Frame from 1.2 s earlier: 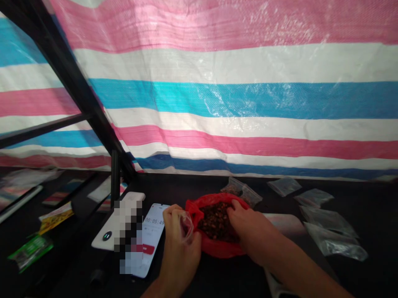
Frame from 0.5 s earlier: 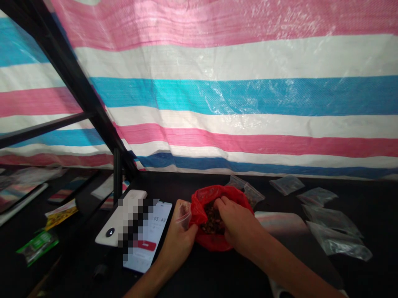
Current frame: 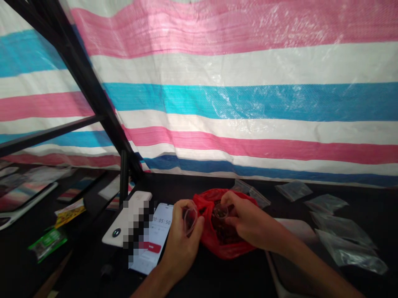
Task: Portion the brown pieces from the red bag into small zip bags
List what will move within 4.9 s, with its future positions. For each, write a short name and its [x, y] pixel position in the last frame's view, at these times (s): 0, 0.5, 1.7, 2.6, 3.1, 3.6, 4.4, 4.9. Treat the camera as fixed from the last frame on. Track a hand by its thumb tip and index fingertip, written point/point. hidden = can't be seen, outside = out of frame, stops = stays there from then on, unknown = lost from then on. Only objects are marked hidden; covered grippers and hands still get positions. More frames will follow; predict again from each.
red plastic bag of brown pieces: [224, 224] [226, 217] [218, 218] [218, 225] [215, 231] stops
small clear zip bag: [189, 219] [196, 225] [183, 218] [184, 216] [195, 224] [195, 223] stops
small clear plastic scoop cup: [221, 215] [204, 222] [234, 210] [218, 213] [204, 222] [215, 207] [213, 222] [201, 211]
left hand: [199, 216]/[196, 211] [208, 225]/[209, 211] [190, 210]/[188, 204] [198, 212]/[191, 205] [209, 230]/[202, 206] [208, 219]/[202, 205] [203, 221]/[203, 207] [206, 218]/[198, 208]
right hand: [230, 220]/[223, 210] [216, 226]/[195, 216] [245, 214]/[232, 205] [223, 221]/[215, 211] [211, 229]/[197, 216] [220, 211]/[208, 205] [225, 226]/[216, 222] [214, 219]/[195, 208]

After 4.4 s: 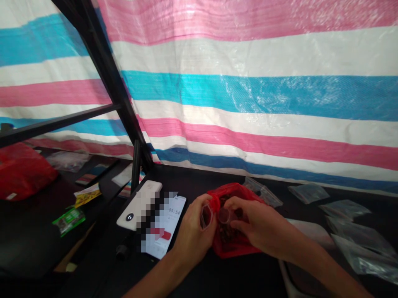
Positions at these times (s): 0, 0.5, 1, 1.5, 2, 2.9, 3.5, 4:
red plastic bag of brown pieces: [236, 222] [236, 222] [234, 221] [230, 231] [231, 233] [229, 237] [226, 227] [234, 229]
small clear zip bag: [206, 216] [205, 213] [199, 214] [193, 210] [196, 209] [204, 217] [194, 207] [198, 211]
small clear plastic scoop cup: [225, 217] [214, 204] [239, 215] [231, 223] [219, 217] [210, 215] [233, 224] [242, 219]
left hand: [214, 215]/[215, 201] [217, 212]/[210, 202] [204, 210]/[200, 201] [202, 205]/[199, 200] [204, 202]/[203, 200] [214, 215]/[210, 201] [202, 205]/[203, 198] [206, 206]/[211, 201]
right hand: [237, 222]/[228, 217] [226, 214]/[208, 201] [245, 217]/[232, 214] [243, 228]/[230, 219] [228, 223]/[219, 216] [221, 215]/[205, 207] [245, 228]/[230, 224] [257, 222]/[238, 215]

